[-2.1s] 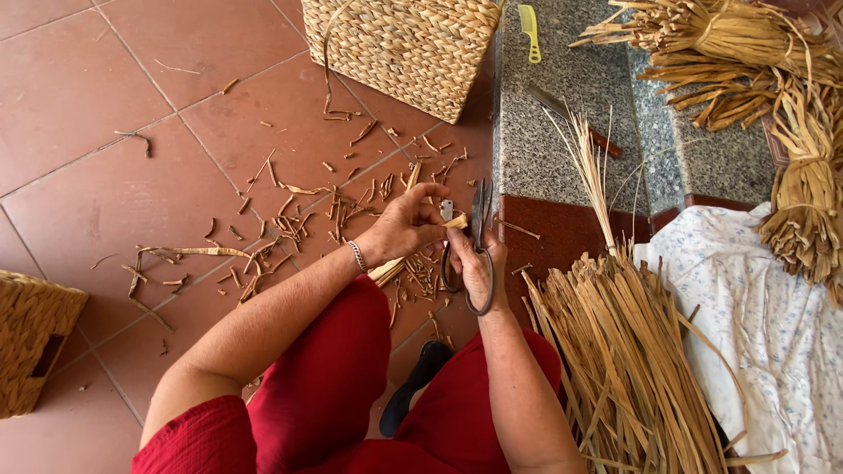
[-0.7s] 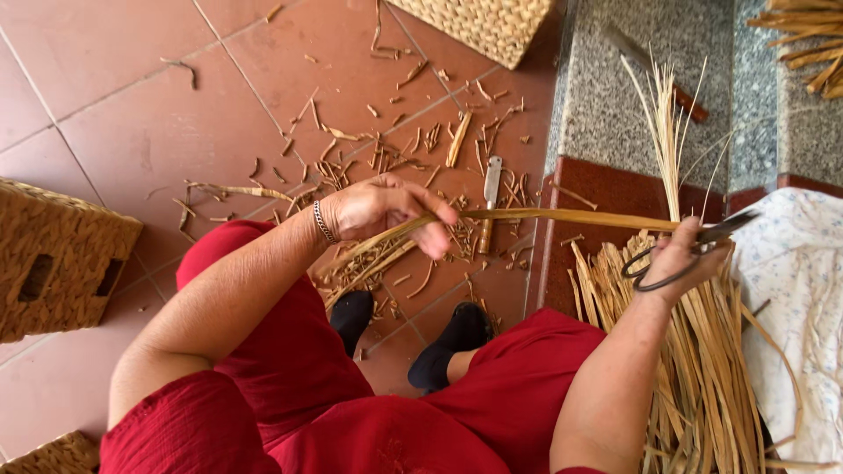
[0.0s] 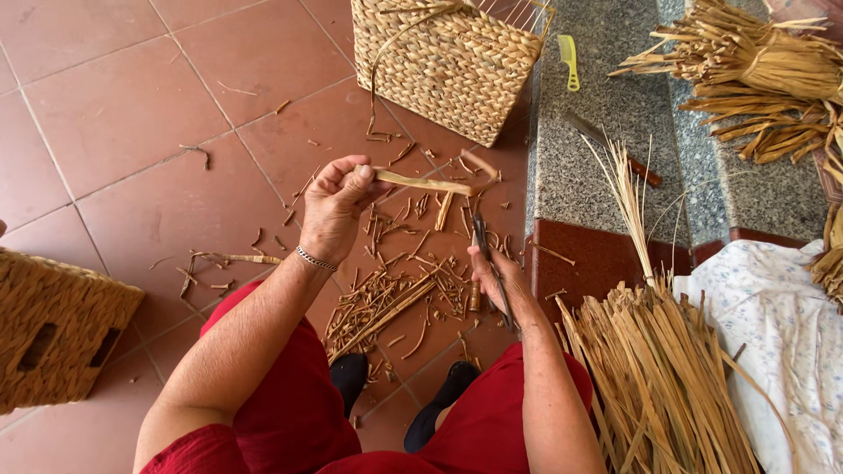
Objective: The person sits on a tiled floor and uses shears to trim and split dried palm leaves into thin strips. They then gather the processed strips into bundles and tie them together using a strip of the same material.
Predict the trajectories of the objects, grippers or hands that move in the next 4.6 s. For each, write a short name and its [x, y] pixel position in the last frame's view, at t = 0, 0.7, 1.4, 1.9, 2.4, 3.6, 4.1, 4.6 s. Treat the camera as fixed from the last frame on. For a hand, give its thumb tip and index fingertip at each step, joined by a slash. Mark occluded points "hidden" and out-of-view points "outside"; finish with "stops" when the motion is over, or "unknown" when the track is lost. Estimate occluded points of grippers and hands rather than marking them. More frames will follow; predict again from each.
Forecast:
black metal shears: [487, 257] [495, 254] [561, 264] outside outside [555, 284] [506, 274] [515, 265]
long dried leaf strip: [421, 183] [421, 204] [472, 245] [587, 345] hidden hidden hidden hidden
long dried leaf strip: [389, 313] [389, 313] [389, 313] [389, 313] hidden [418, 262] [440, 238] [425, 229]
left hand: [360, 170]/[364, 162] [373, 185]/[375, 179] [423, 248]/[418, 243] [464, 252]/[477, 240] [485, 308]/[495, 288] [413, 270]/[399, 265] [410, 259]/[412, 256] [393, 249]/[397, 248]
right hand: [475, 256]/[468, 250] [513, 248]/[471, 249] [552, 243]/[541, 248] outside outside [543, 272]/[533, 267] [497, 258]/[489, 246] [513, 248]/[493, 259]

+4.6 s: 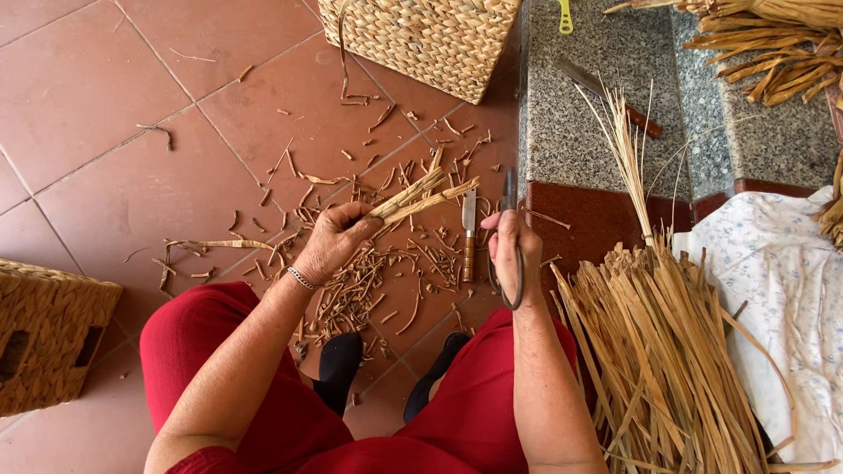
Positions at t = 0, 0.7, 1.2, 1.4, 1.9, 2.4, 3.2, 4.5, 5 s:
black metal shears: [510, 230] [494, 234] [569, 234] [522, 244] [435, 328] [451, 280] [446, 249] [478, 234] [503, 232]
long dried leaf strip: [408, 200] [453, 222] [469, 224] [454, 246] [360, 212] [375, 151] [403, 201] [404, 217] [383, 202]
left hand: [377, 222]/[382, 220] [426, 250]/[434, 243] [426, 251]/[428, 256] [412, 225]/[441, 232] [353, 153]/[368, 150] [388, 166]/[399, 157] [412, 212]/[414, 220] [379, 217]/[398, 214] [369, 205]/[386, 196]
right hand: [506, 213]/[486, 225] [468, 224]/[463, 223] [556, 208]/[546, 215] [499, 240]/[495, 239] [416, 342]/[420, 333] [444, 284]/[422, 257] [441, 246]/[428, 240] [503, 220]/[457, 219] [516, 215]/[482, 220]

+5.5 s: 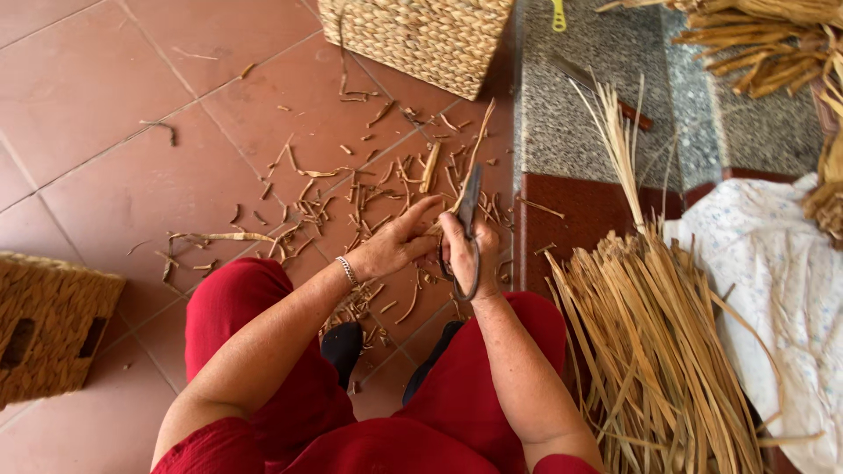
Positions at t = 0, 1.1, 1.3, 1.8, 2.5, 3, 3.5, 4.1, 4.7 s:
black metal shears: [464, 230] hidden hidden [681, 315] [509, 225] [476, 230] [457, 241] [452, 243] [489, 222]
long dried leaf strip: [237, 237] [237, 237] [237, 237] [237, 237] [361, 174] [432, 197] [428, 183] [424, 200] [450, 218]
left hand: [432, 245]/[441, 198] [274, 175]/[265, 145] [191, 226]/[192, 218] [291, 309]/[287, 291] [368, 199]/[364, 193] [418, 220]/[418, 212] [426, 194]/[427, 199] [425, 209]/[431, 213] [448, 223]/[448, 238]
right hand: [445, 213]/[445, 226] outside unknown

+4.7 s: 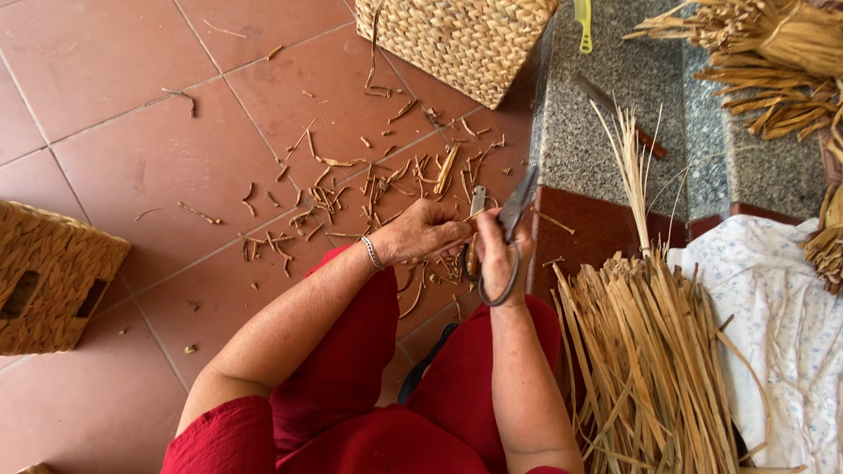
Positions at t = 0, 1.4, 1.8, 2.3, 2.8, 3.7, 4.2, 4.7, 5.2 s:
black metal shears: [504, 230] [547, 250] [439, 300] [434, 237] [441, 216] [638, 291] outside outside [707, 436]
long dried leaf strip: [472, 221] [396, 194] [334, 202] [357, 119] [404, 187] [457, 240] [647, 424] hidden hidden
left hand: [466, 227]/[463, 241] [282, 144]/[283, 127] [213, 92]/[209, 82] [329, 147]/[338, 133] [375, 197]/[387, 186] [380, 239]/[384, 235] [558, 269]/[581, 266] [487, 274]/[488, 269] [441, 268]/[444, 259]
right hand: [487, 217]/[482, 225] [531, 238]/[530, 244] [443, 298]/[445, 294] [430, 230]/[412, 224] [444, 205]/[423, 217] [647, 264]/[638, 272] outside outside [686, 442]/[723, 423]

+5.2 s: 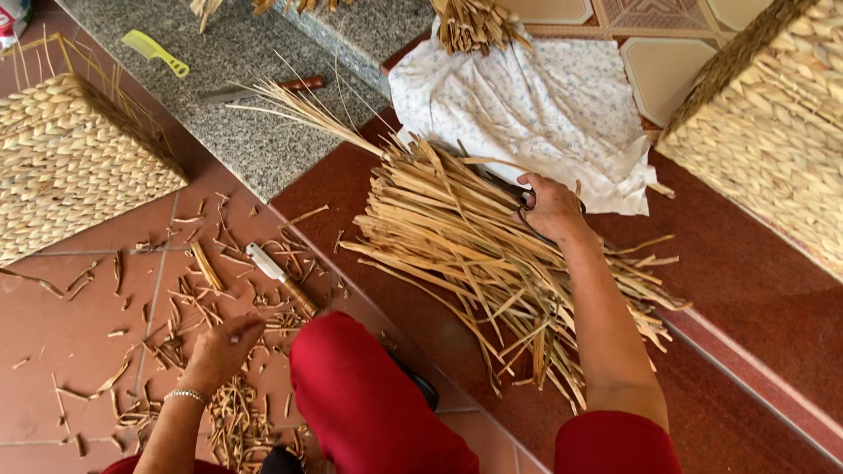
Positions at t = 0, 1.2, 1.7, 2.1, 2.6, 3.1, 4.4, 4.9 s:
black metal shears: [524, 200] [513, 122] [483, 119] [490, 130] [500, 145] [299, 296] [285, 177] [430, 76]
small wooden-handled knife with a bright blade: [283, 279] [283, 279] [283, 279] [283, 279] [283, 279] [282, 280] [269, 141] [257, 126]
left hand: [263, 327]/[262, 318] [457, 241]/[446, 217] [312, 401]/[311, 390] [359, 398]/[352, 403] [321, 417]/[325, 411] [286, 434]/[295, 425] [191, 377]/[202, 371] [216, 194]/[226, 193]
right hand: [520, 217]/[522, 182] [503, 129]/[509, 105] [474, 134]/[485, 113] unknown

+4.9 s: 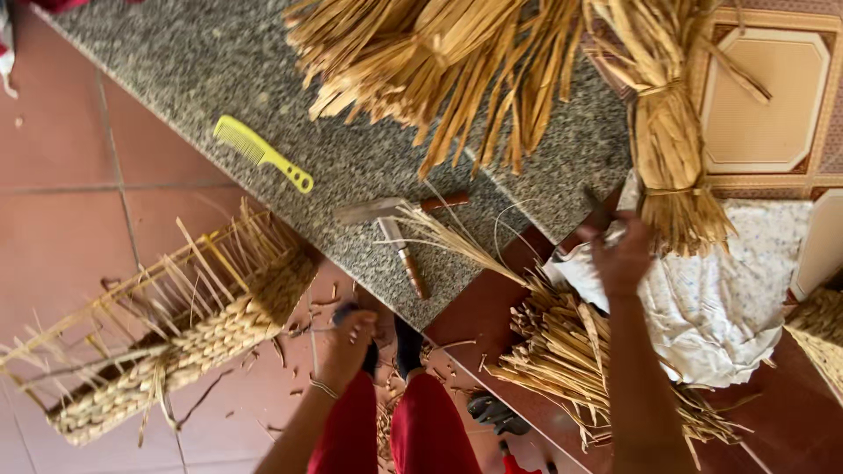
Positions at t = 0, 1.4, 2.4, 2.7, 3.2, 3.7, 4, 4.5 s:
black metal shears: [603, 217] [778, 214] hidden hidden hidden outside outside outside
thick tied bundle of dried leaves: [408, 33] [414, 21] [281, 85] [96, 309] outside outside outside outside
tied bundle of dried leaves: [665, 118] [740, 138] [471, 86] [187, 172] outside outside outside outside
left hand: [373, 322]/[377, 313] [405, 60]/[381, 26] [364, 415]/[335, 322] [260, 451]/[236, 409] outside outside outside outside
right hand: [571, 225]/[620, 208] [733, 229]/[760, 204] [473, 255]/[476, 221] [318, 258]/[312, 225] [58, 446]/[53, 413] outside outside outside

